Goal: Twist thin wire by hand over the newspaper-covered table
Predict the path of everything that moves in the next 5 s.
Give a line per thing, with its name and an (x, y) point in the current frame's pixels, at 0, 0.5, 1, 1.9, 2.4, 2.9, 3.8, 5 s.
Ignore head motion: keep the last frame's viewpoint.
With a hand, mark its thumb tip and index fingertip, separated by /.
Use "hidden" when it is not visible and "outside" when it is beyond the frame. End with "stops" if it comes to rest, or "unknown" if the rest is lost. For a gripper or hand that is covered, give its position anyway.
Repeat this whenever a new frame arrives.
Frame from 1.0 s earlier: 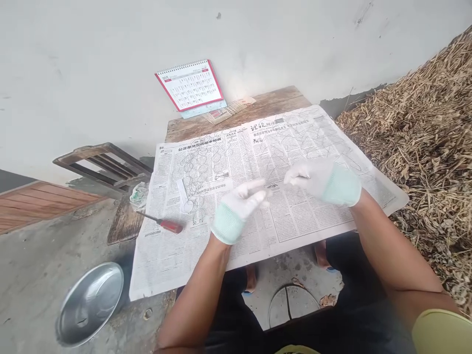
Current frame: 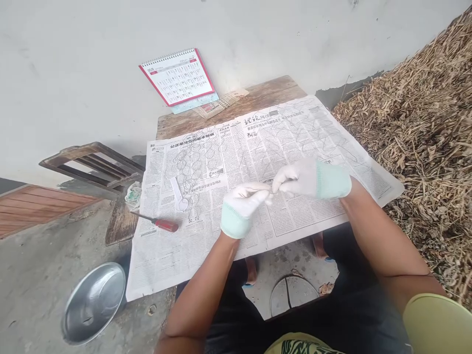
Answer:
thin metal wire: (271, 185) (267, 181) (265, 180) (270, 188) (269, 183) (262, 182) (261, 178) (249, 185)
left hand: (271, 189)/(271, 193) (265, 184)/(268, 191) (261, 185)/(266, 191) (269, 196)/(277, 204) (265, 189)/(274, 199) (260, 182)/(267, 195) (261, 185)/(262, 181) (244, 183)/(245, 186)
right hand: (281, 187)/(276, 192) (276, 179)/(278, 191) (278, 173)/(263, 174) (272, 169)/(273, 187) (272, 163)/(274, 182) (264, 169)/(260, 183) (267, 174)/(275, 188) (259, 188)/(259, 203)

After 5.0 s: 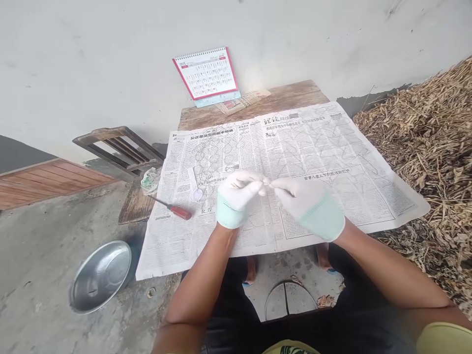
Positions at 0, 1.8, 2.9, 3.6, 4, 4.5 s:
thin metal wire: (268, 184) (276, 176) (270, 179) stops
left hand: (264, 181)/(263, 184) (264, 187)/(267, 177) (258, 177)/(262, 172) (253, 176)/(253, 169) (256, 176)/(258, 170) (258, 172)/(265, 174)
right hand: (277, 187)/(274, 203) (293, 174)/(289, 190) (286, 183)/(274, 183) (282, 179)/(272, 169) (282, 181)/(272, 167) (283, 180)/(275, 164)

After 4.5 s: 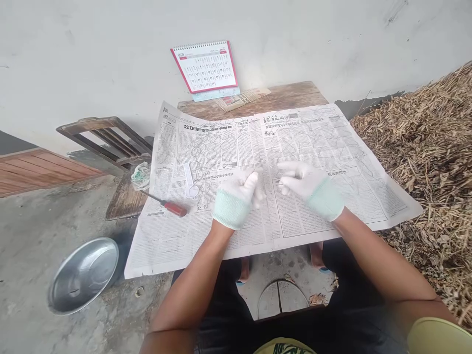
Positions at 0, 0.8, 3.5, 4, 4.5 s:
right hand: (282, 179)/(274, 163) (290, 175)/(290, 189) (308, 161)/(308, 176) (302, 169)/(312, 185) (298, 168)/(303, 186)

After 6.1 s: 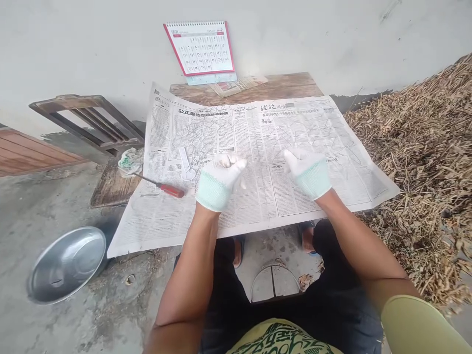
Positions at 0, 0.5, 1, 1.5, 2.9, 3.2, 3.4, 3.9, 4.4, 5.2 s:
thin metal wire: (262, 157) (274, 164) (284, 165) (266, 163) (270, 167) (272, 167) (271, 169) (270, 169) (271, 171) (273, 167)
left hand: (250, 160)/(240, 180) (255, 170)/(255, 164) (275, 171)/(276, 176) (268, 163)/(267, 174) (266, 177)/(270, 178) (269, 179)/(273, 181) (269, 182)/(272, 184) (268, 177)/(271, 180) (273, 174)/(271, 184) (275, 175)/(273, 180)
right hand: (284, 151)/(288, 171) (295, 152)/(289, 167) (295, 146)/(288, 163) (271, 154)/(270, 166) (276, 156)/(273, 167) (277, 156)/(274, 168) (275, 157)/(273, 171) (272, 163)/(278, 174) (274, 165)/(279, 176) (276, 157)/(276, 167)

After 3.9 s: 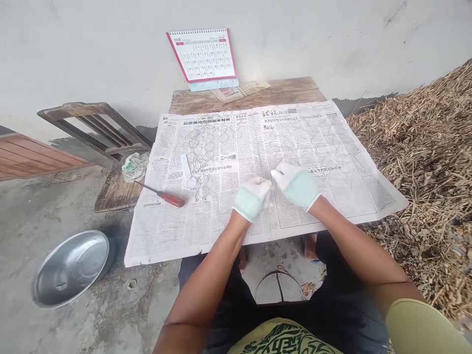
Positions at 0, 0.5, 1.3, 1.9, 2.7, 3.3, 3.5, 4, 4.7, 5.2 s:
left hand: (270, 186)/(273, 189) (275, 183)/(272, 192) (276, 184)/(274, 189) (277, 190)/(275, 196) (275, 185)/(274, 191) (277, 179)/(276, 189) (276, 176)/(276, 188) (274, 184)/(272, 193) (272, 176)/(270, 191) (267, 171)/(268, 177)
right hand: (274, 171)/(280, 183) (275, 173)/(280, 184) (278, 165)/(278, 176) (284, 162)/(289, 176) (276, 170)/(276, 180) (278, 169)/(277, 178) (281, 168)/(281, 177) (277, 177)/(279, 186) (272, 175)/(278, 184) (272, 178)/(278, 186)

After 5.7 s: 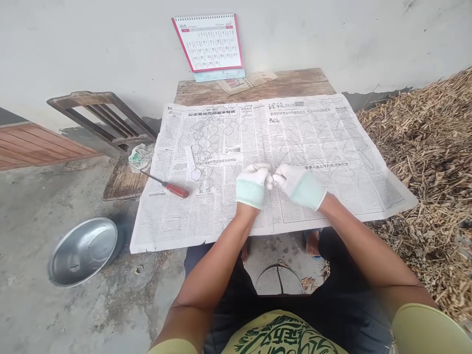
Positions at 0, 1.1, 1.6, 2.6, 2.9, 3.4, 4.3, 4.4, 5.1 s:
thin metal wire: (271, 173) (272, 162) (276, 164) (270, 167) (273, 172) (268, 172) (266, 172) (266, 171) (273, 163)
left hand: (269, 172)/(268, 170) (258, 156)/(260, 159) (261, 163)/(261, 165) (251, 163)/(254, 177) (257, 175)/(255, 192) (248, 165)/(254, 184) (250, 157)/(249, 186) (251, 156)/(251, 185) (258, 161)/(260, 172)
right hand: (274, 176)/(283, 183) (290, 166)/(293, 181) (294, 163)/(296, 177) (291, 164)/(295, 178) (290, 169)/(295, 181) (287, 172)/(293, 183) (281, 175)/(289, 183) (280, 175)/(289, 183) (292, 158)/(294, 174)

